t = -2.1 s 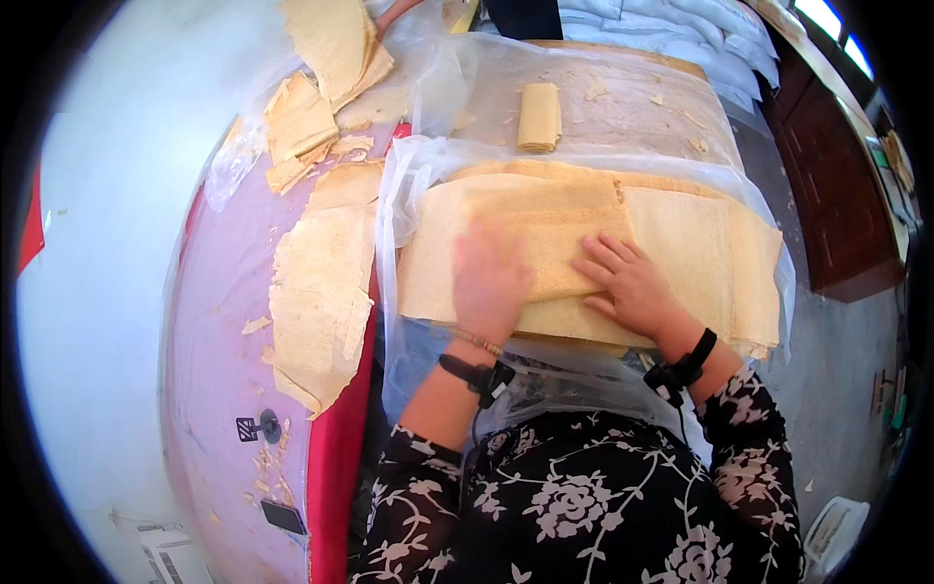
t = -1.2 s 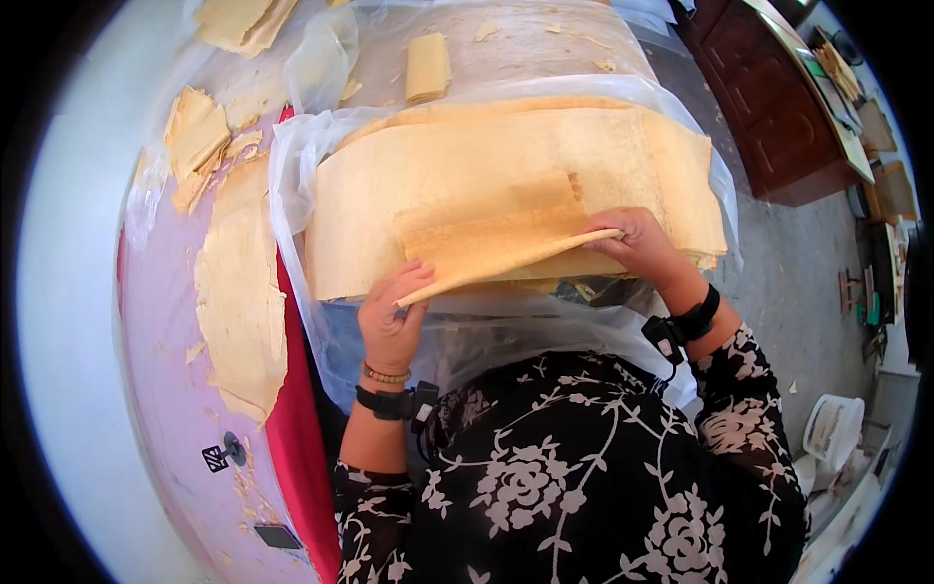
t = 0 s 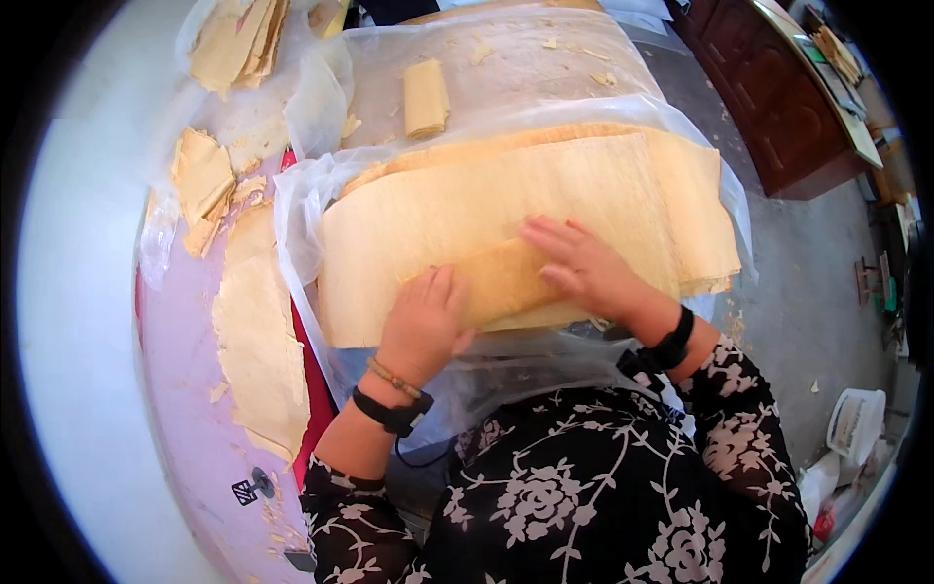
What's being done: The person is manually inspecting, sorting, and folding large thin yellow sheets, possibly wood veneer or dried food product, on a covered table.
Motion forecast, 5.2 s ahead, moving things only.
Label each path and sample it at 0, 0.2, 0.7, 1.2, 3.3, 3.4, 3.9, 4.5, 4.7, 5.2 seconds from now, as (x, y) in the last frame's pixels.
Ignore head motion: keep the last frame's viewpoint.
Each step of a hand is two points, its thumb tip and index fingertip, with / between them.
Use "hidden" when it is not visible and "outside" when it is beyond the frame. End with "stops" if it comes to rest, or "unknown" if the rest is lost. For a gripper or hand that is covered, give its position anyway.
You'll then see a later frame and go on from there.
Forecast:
folded yellow sheet: (499, 280) (509, 262) (453, 48) (470, 81) stops
large rectangular yellow sheet: (489, 204) (489, 204) (489, 204) (489, 204) (575, 227) (579, 201) (567, 226) (549, 223) (558, 224) (584, 187)
left hand: (466, 328)/(466, 280) (450, 305)/(461, 268) (450, 73)/(438, 78) (547, 178)/(545, 138) (647, 254)/(637, 262) (611, 204)/(604, 212) (649, 239)/(637, 245) (650, 238)/(623, 233) (684, 267)/(648, 264) (580, 180)/(572, 200)
right hand: (544, 274)/(528, 233) (620, 191)/(616, 154) unknown

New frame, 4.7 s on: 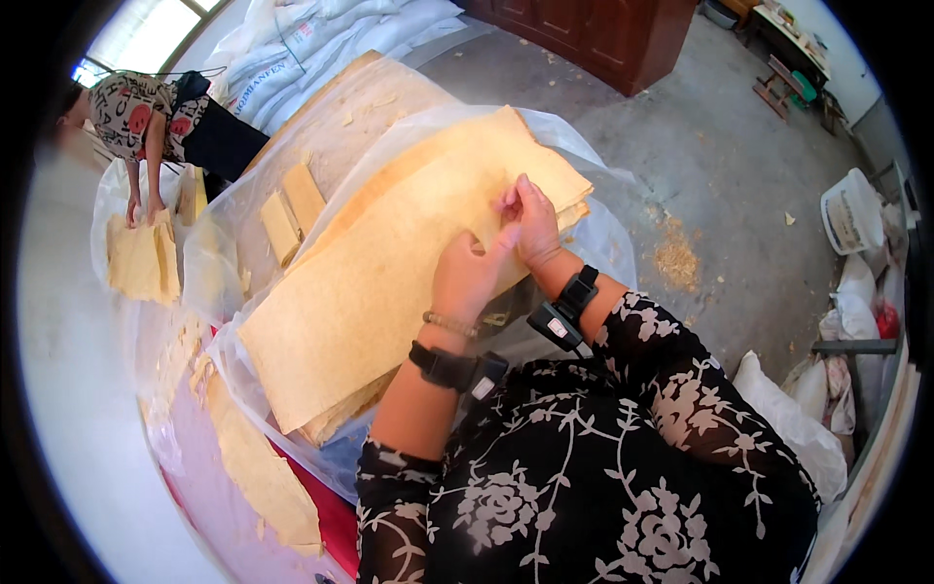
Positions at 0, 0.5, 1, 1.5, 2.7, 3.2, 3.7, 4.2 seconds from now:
large rectangular yellow sheet: (376, 277) (381, 236) (354, 259) (310, 328) (196, 378) (318, 349) (326, 286) (365, 243)
left hand: (509, 234)/(484, 251) (362, 238)/(372, 255) (306, 278)/(322, 280) (216, 388)/(223, 372) (162, 299)/(138, 285) (446, 366)/(437, 356) (371, 324)/(354, 309) (310, 345)/(292, 342)
right hand: (524, 176)/(509, 195) (462, 214)/(466, 207) (408, 232)/(407, 203) (396, 249)/(400, 215) (344, 381)/(310, 309) (415, 245)/(418, 269) (320, 187)/(318, 177) (473, 113)/(461, 111)

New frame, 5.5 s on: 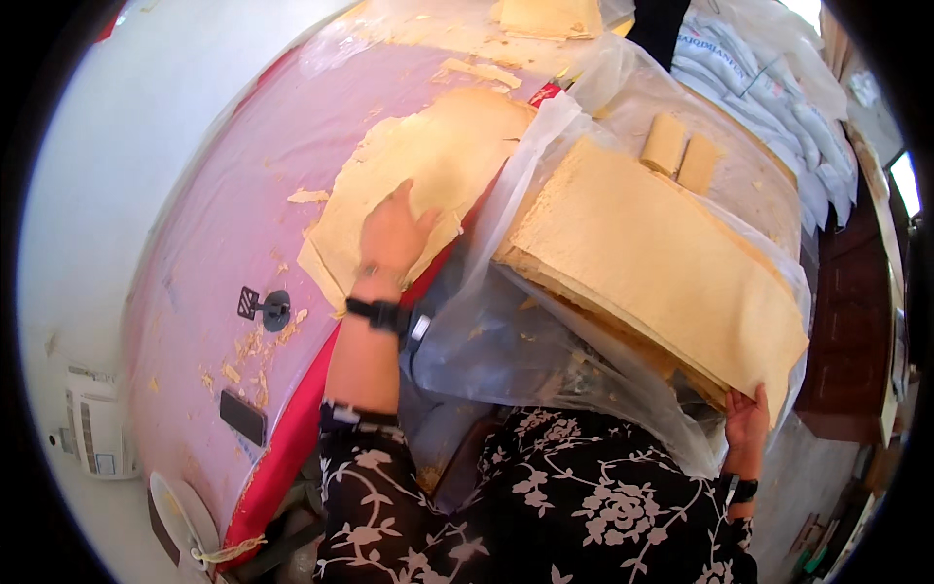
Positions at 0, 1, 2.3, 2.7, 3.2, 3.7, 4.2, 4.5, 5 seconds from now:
large rectangular yellow sheet: (664, 270) (764, 337) stops
ragged yellow sheet: (409, 182) (389, 180) (643, 241) (671, 266) (687, 255) (709, 248) (724, 255) (730, 255) (666, 189)
left hand: (432, 205)/(410, 185) (409, 206)/(407, 211) (609, 293)/(613, 298) (618, 301)/(628, 258) (684, 341)/(683, 300) (702, 277)/(700, 279) (702, 280)/(710, 288) (714, 283)/(706, 289) (659, 109)/(648, 120)
right hand: (763, 381)/(751, 375) (674, 367)/(656, 368) (700, 359)/(692, 349) (750, 366)/(736, 354) (792, 325)/(773, 307) (775, 315)/(736, 301) (702, 323)/(707, 307) (697, 320)/(692, 323) (725, 331)/(722, 318)

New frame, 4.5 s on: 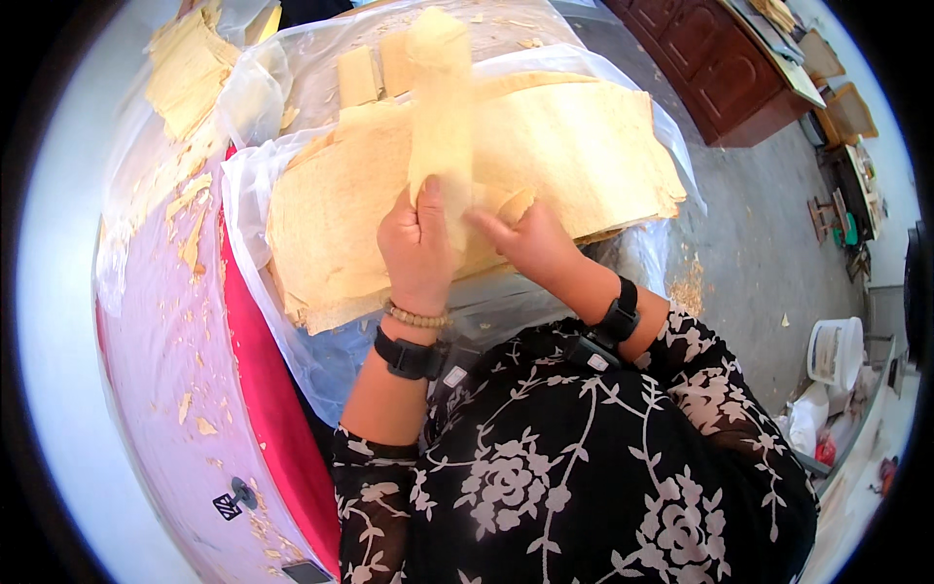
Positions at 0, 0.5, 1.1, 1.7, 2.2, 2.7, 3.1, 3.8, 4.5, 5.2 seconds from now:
ragged yellow sheet: (438, 131) (303, 171) (228, 261) (192, 345) (202, 369) (202, 369) (202, 369) (213, 357) (236, 328) (246, 258)
torn yellow sheet piece: hidden (469, 200) (417, 181) (572, 153) (527, 232) (467, 165) (373, 246) (190, 486) stops
left hand: (434, 180)/(446, 184) (203, 158)/(223, 159) (87, 277)/(98, 265) (138, 403)/(115, 396) (456, 225)/(456, 185) (431, 223)/(423, 192) (334, 286)/(322, 259) (273, 414)/(249, 398) (275, 326)/(255, 306) (232, 371)/(236, 359)
right hand: (475, 212)/(483, 212) (498, 203)/(492, 188) (544, 139)/(536, 120) (631, 107)/(587, 90) (631, 120)/(557, 94) (528, 131)/(514, 111) (512, 170)/(497, 176) (448, 210)/(441, 219) (279, 312)/(277, 296) (297, 230)/(295, 217)

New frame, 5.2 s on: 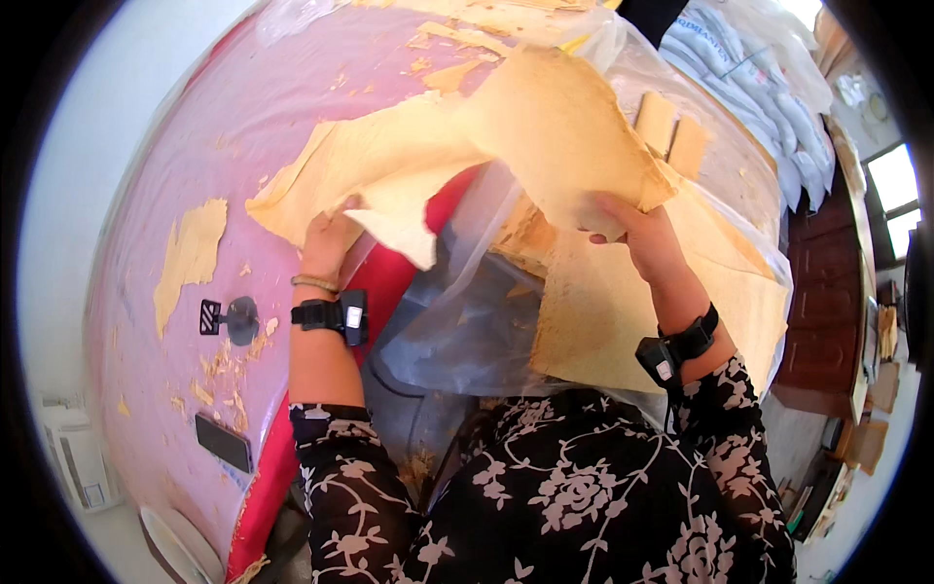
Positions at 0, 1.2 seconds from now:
ragged yellow sheet: (482, 146) (638, 305)
left hand: (351, 209)/(362, 203) (634, 311)/(632, 310)
right hand: (601, 197)/(594, 182) (715, 380)/(709, 384)

